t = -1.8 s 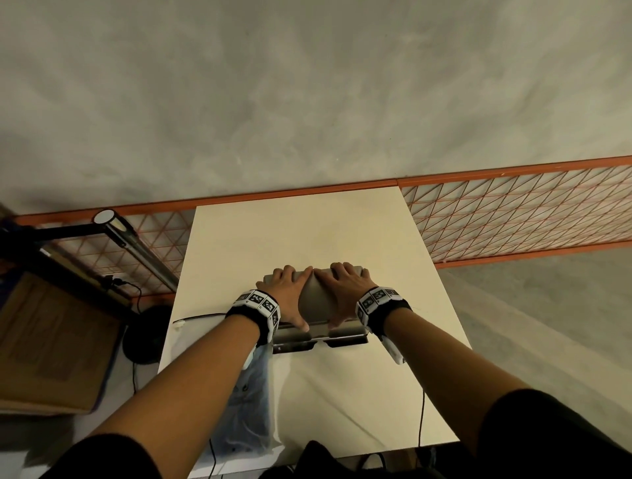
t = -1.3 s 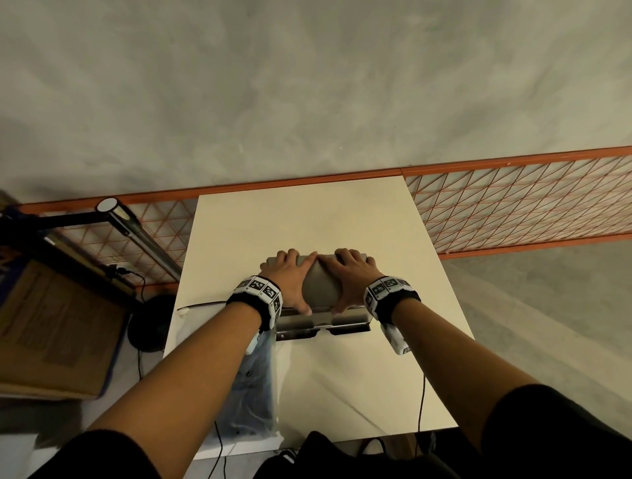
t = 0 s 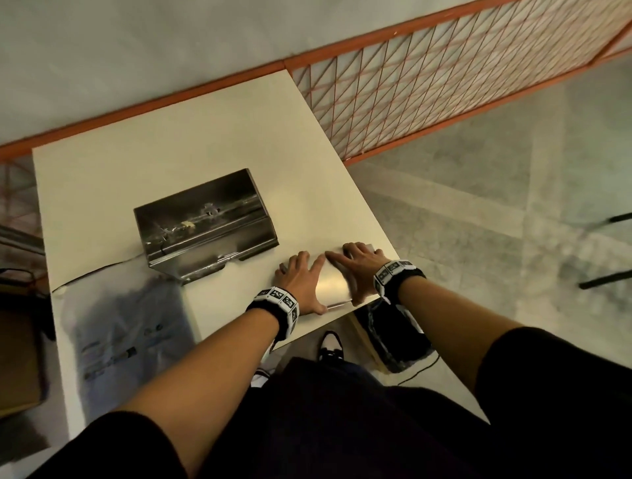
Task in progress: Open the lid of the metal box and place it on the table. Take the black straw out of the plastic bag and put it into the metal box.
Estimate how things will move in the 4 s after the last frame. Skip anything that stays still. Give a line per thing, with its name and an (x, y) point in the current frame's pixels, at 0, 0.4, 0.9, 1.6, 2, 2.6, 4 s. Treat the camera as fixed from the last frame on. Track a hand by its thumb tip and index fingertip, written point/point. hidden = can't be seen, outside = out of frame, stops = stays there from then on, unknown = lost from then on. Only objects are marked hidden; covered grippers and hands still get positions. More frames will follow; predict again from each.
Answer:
curved metal lid: (331, 279) (337, 279) (341, 280) stops
translucent zip plastic bag: (128, 341) (128, 341) (128, 341) (128, 341) (128, 341) (124, 335) (104, 307)
bundle of black straws: (133, 346) (133, 346) (133, 346) (133, 346) (133, 346) (110, 349) (68, 331)
left hand: (326, 313)/(320, 256) (333, 312)/(325, 258) (340, 312)/(328, 258) (340, 312)/(327, 259) (284, 289)/(278, 275) (113, 343)/(71, 346) (112, 326)/(93, 306)
right hand: (355, 310)/(327, 251) (360, 309)/(333, 252) (365, 305)/(336, 253) (362, 306)/(335, 253) (297, 280)/(296, 265) (166, 325)/(188, 316) (137, 322)/(140, 295)

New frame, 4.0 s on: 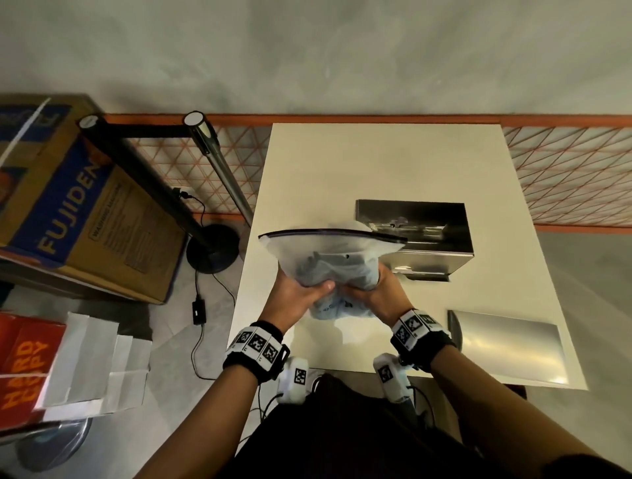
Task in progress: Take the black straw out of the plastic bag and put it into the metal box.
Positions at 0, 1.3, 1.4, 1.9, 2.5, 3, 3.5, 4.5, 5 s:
translucent zip plastic bag: (334, 269) (407, 267) (414, 266) (430, 268) (442, 270) (431, 267) (424, 267) (419, 266) (415, 265)
bundle of black straws: (338, 278) (409, 273) (418, 274) (438, 279) (446, 280) (435, 277) (430, 272) (418, 272) (412, 271)
left hand: (330, 286)/(321, 263) (379, 230)/(385, 203) (410, 228)/(418, 207) (460, 227)/(457, 227) (478, 230)/(477, 227) (434, 222)/(433, 223) (420, 216)/(420, 217) (398, 214)/(398, 212) (367, 215)/(366, 217)
right hand: (343, 292)/(349, 271) (470, 232)/(458, 227) (471, 234)/(460, 226) (477, 232)/(468, 234) (484, 230)/(473, 234) (494, 232)/(482, 244) (468, 233)/(470, 216) (411, 214)/(408, 210) (407, 215)/(407, 219)

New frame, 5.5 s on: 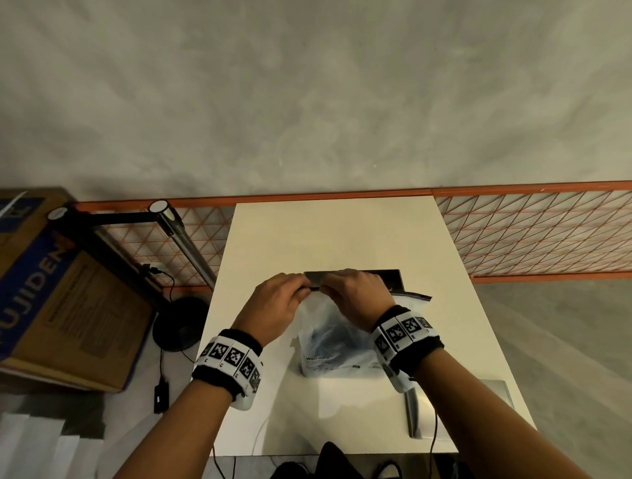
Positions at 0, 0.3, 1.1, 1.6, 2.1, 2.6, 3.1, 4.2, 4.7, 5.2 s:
translucent zip plastic bag: (342, 336) (341, 333) (343, 335) (342, 331) (346, 328) (348, 328) (348, 323) (344, 344) (342, 351) (343, 356)
bundle of black straws: (338, 343) (337, 340) (338, 342) (343, 336) (347, 331) (349, 333) (352, 315) (344, 327) (345, 337) (343, 344)
left hand: (305, 290)/(309, 289) (301, 288)/(305, 281) (299, 290)/(308, 284) (280, 287)/(298, 284) (280, 283)/(297, 280) (296, 275)/(299, 280) (315, 309)/(318, 286) (335, 330)/(319, 325) (305, 349)/(316, 323) (327, 323)/(332, 330)
right hand: (321, 287)/(324, 288) (329, 282)/(329, 282) (323, 287)/(311, 279) (334, 290)/(338, 289) (391, 287)/(400, 295) (403, 283)/(406, 294) (379, 301)/(377, 296) (374, 321)/(364, 320) (367, 332)/(365, 334) (368, 327)/(366, 334)

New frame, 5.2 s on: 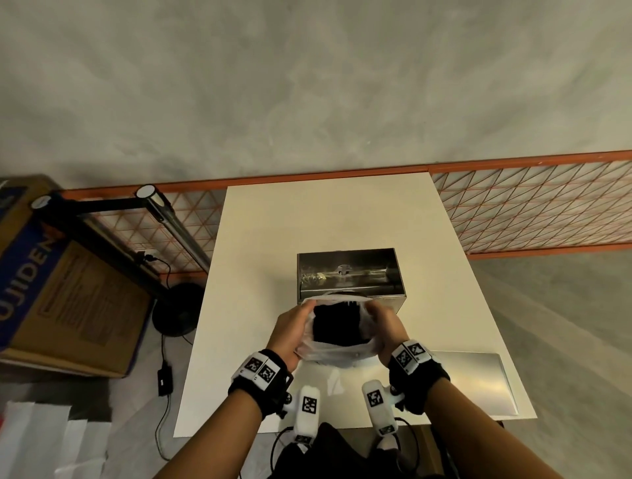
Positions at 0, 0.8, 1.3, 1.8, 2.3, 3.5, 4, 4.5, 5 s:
translucent zip plastic bag: (338, 336) (335, 337) (336, 342) (336, 341) (330, 330) (330, 335) (336, 350) stops
bundle of black straws: (338, 324) (342, 334) (342, 331) (340, 319) (329, 310) (336, 328) (342, 339) (348, 345) (354, 335)
left hand: (321, 303)/(327, 311) (330, 297)/(333, 310) (323, 306)/(325, 313) (327, 320)/(318, 343) (311, 345)/(321, 317) (307, 311)/(310, 297) (319, 318)/(330, 329) (312, 324)/(325, 328) (316, 344)/(328, 327)
right hand: (363, 307)/(360, 313) (337, 311)/(337, 311) (355, 304)/(354, 319) (370, 321)/(356, 307) (348, 307)/(352, 322) (355, 313)/(352, 318) (361, 314)/(351, 313) (367, 318)/(361, 321) (375, 334)/(362, 323)

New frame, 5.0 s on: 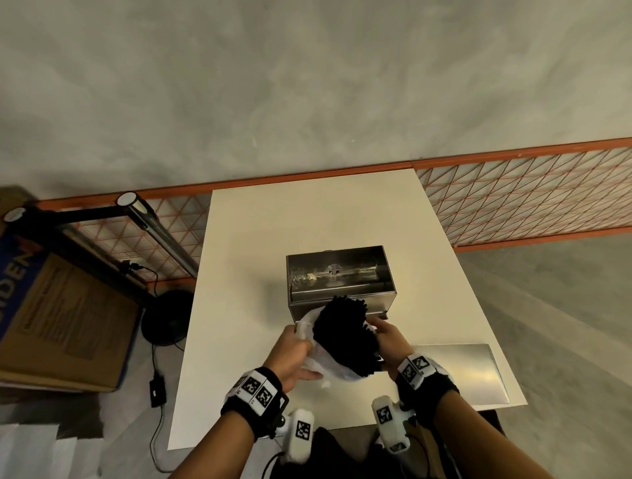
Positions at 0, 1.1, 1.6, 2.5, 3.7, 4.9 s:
translucent zip plastic bag: (331, 348) (322, 352) (331, 348) (346, 341) (346, 350) (351, 334)
bundle of black straws: (347, 335) (346, 341) (334, 327) (339, 306) (343, 316) (327, 311)
left hand: (309, 346)/(320, 328) (283, 349)/(300, 337) (326, 372)/(303, 311) (328, 333)/(320, 315) (329, 338)/(323, 316) (331, 353)/(325, 326)
right hand: (367, 332)/(354, 322) (376, 324)/(367, 319) (367, 337)/(358, 310) (355, 346)/(361, 304) (360, 343)/(363, 326) (350, 338)/(352, 310)

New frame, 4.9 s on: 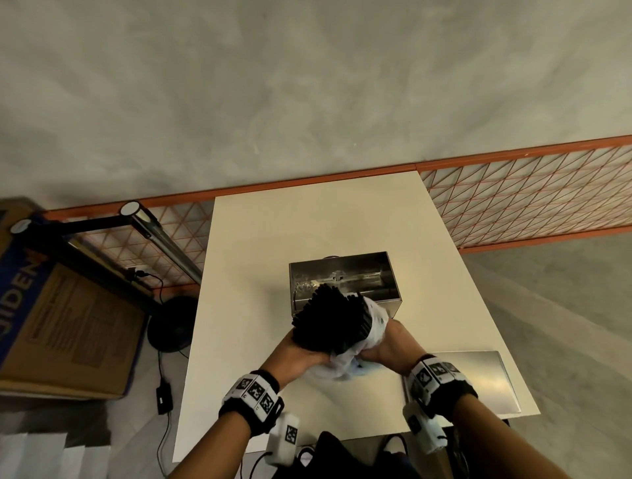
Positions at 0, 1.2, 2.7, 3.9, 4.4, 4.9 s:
translucent zip plastic bag: (355, 344) (374, 274) (367, 273) (356, 262) (346, 265) (339, 262)
bundle of black straws: (331, 320) (333, 280) (330, 287) stops
left hand: (336, 364)/(329, 335) (307, 260)/(310, 258) (324, 273)/(333, 272) (314, 263)/(318, 270) (311, 275)/(313, 274) (311, 271)/(318, 274)
right hand: (355, 348)/(356, 319) (360, 274)/(352, 251) (355, 265)/(356, 257) (359, 278)/(376, 252) (353, 261)/(364, 246) (347, 246)/(351, 238)

